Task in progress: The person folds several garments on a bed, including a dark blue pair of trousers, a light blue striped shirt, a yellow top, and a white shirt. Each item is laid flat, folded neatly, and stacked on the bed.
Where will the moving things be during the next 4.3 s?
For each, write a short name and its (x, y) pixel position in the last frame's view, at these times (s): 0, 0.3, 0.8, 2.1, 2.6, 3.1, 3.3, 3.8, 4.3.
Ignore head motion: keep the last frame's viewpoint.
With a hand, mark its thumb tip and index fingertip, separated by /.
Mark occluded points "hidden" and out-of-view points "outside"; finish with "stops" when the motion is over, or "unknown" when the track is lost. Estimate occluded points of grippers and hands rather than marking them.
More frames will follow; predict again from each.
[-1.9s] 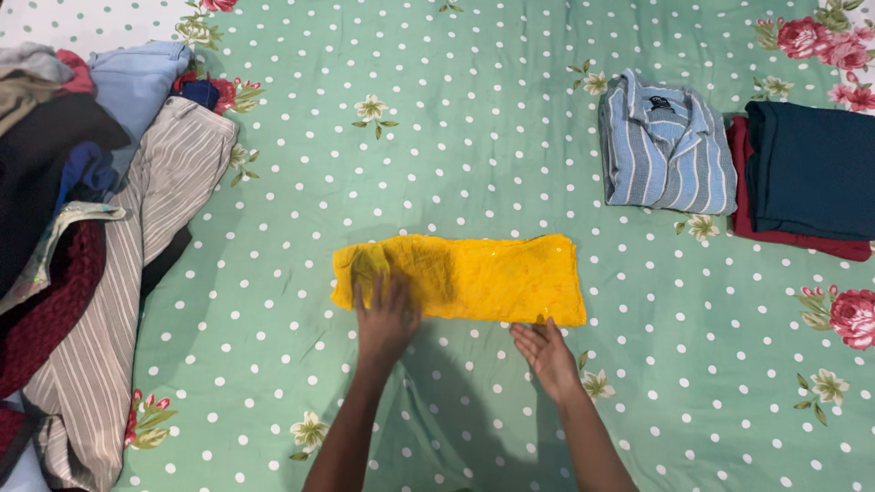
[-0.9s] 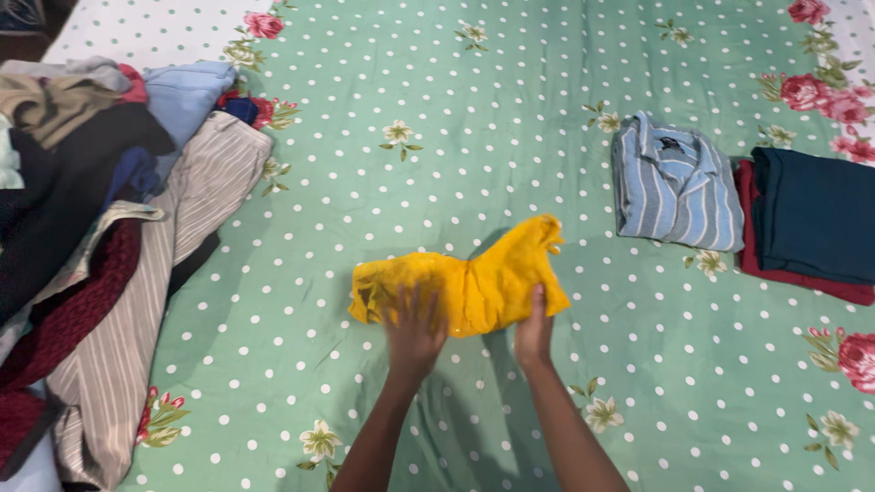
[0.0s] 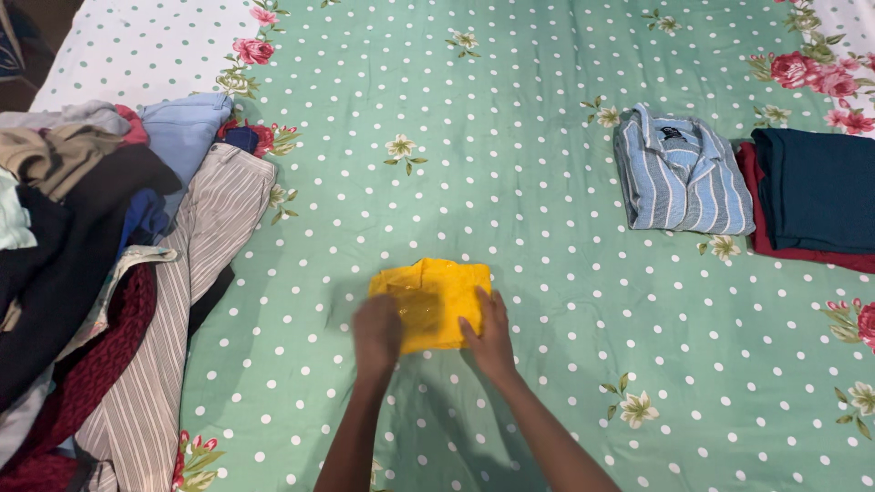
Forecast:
yellow top: (435, 303) (435, 303) (434, 319) (616, 403) (644, 287) (615, 188) (600, 183) (616, 177) (616, 177)
left hand: (399, 319)/(396, 307) (417, 311)/(408, 279) (390, 356)/(371, 325) (585, 399)/(580, 369) (624, 268)/(617, 246) (591, 167)/(577, 164) (585, 190)/(556, 166) (621, 241)/(622, 200) (591, 257)/(608, 235)
right hand: (462, 321)/(483, 292) (476, 334)/(490, 324) (454, 331)/(460, 318) (664, 391)/(652, 353) (670, 331)/(646, 329) (636, 317)/(614, 325) (638, 312)/(616, 321) (654, 308)/(633, 317) (648, 320)/(629, 330)

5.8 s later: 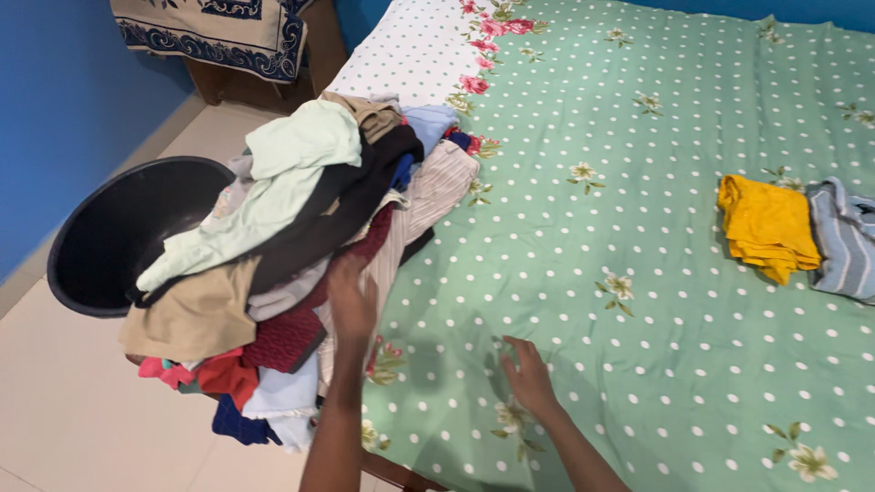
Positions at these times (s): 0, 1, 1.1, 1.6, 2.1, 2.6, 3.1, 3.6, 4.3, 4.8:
pale mint-white shirt: (276, 180) (330, 192) (352, 216) (484, 325) (578, 367) (622, 382) (668, 370) (646, 299) (627, 317) (657, 365)
left hand: (369, 278)/(361, 261) (390, 234)/(369, 216) (423, 259)/(406, 240) (466, 331)/(459, 286) (470, 302)/(475, 298) (548, 303)/(555, 293) (520, 280)/(522, 269) (569, 194)/(561, 184) (524, 376)/(514, 372) (511, 393)/(505, 392)
right hand: (505, 358)/(507, 338) (446, 272)/(432, 262) (442, 264)/(431, 251) (510, 303)/(502, 297) (703, 385)/(711, 379) (614, 399)/(630, 375) outside/(874, 409) (842, 300)/(844, 293) (709, 411)/(709, 410) outside

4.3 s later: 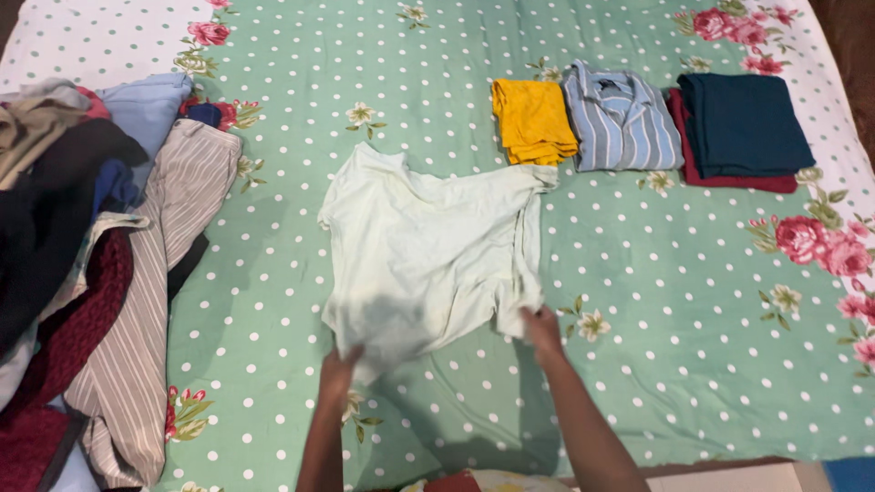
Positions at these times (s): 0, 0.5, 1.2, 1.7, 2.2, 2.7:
pale mint-white shirt: (431, 257) (457, 291) (469, 316) (459, 303) (463, 283) (468, 271)
left hand: (357, 348)/(352, 345) (342, 374)/(341, 371) (330, 345)/(317, 350) (388, 336)/(368, 310) (385, 264)/(365, 238) (390, 173)/(355, 169)
right hand: (524, 310)/(526, 307) (599, 353)/(605, 353) (602, 359)/(611, 363) (526, 333)/(533, 309) (532, 254)/(538, 226) (575, 181)/(593, 176)

